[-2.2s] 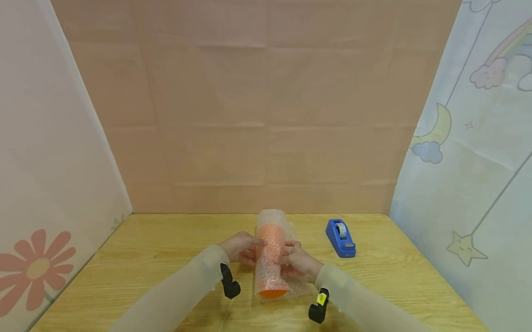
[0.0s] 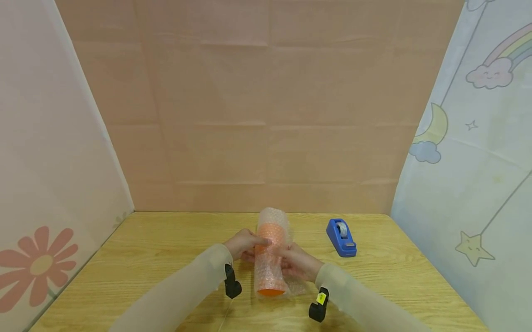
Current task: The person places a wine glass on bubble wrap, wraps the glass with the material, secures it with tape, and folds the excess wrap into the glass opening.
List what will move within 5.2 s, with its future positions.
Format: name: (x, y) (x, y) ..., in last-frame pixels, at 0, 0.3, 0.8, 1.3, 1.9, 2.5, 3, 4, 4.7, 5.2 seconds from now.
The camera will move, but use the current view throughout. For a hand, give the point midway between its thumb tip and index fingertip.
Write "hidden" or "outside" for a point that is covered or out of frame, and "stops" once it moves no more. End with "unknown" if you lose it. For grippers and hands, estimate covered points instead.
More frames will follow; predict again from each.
right hand: (275, 254) (278, 259) (277, 261) (276, 263) (277, 263) (280, 263) (278, 266) (278, 266) (278, 268) (280, 271)

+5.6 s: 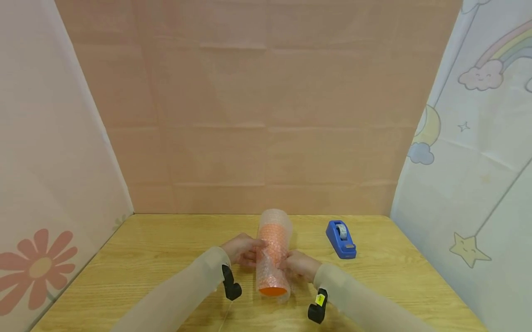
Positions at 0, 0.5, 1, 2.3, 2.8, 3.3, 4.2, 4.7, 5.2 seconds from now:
right hand: (282, 272) (281, 270) (287, 265) (289, 260) (288, 259) (289, 261) (288, 260) stops

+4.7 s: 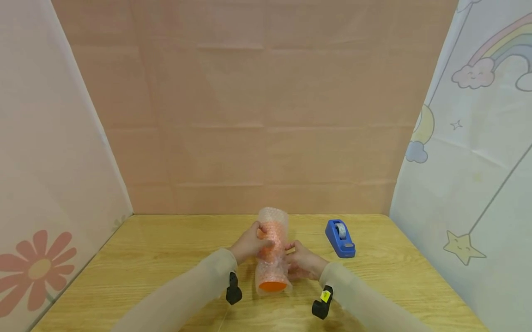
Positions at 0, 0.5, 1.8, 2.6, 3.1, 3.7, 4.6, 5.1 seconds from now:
right hand: (287, 259) (287, 255) (281, 258) (291, 252) (287, 251) (288, 251) (290, 245) (290, 242)

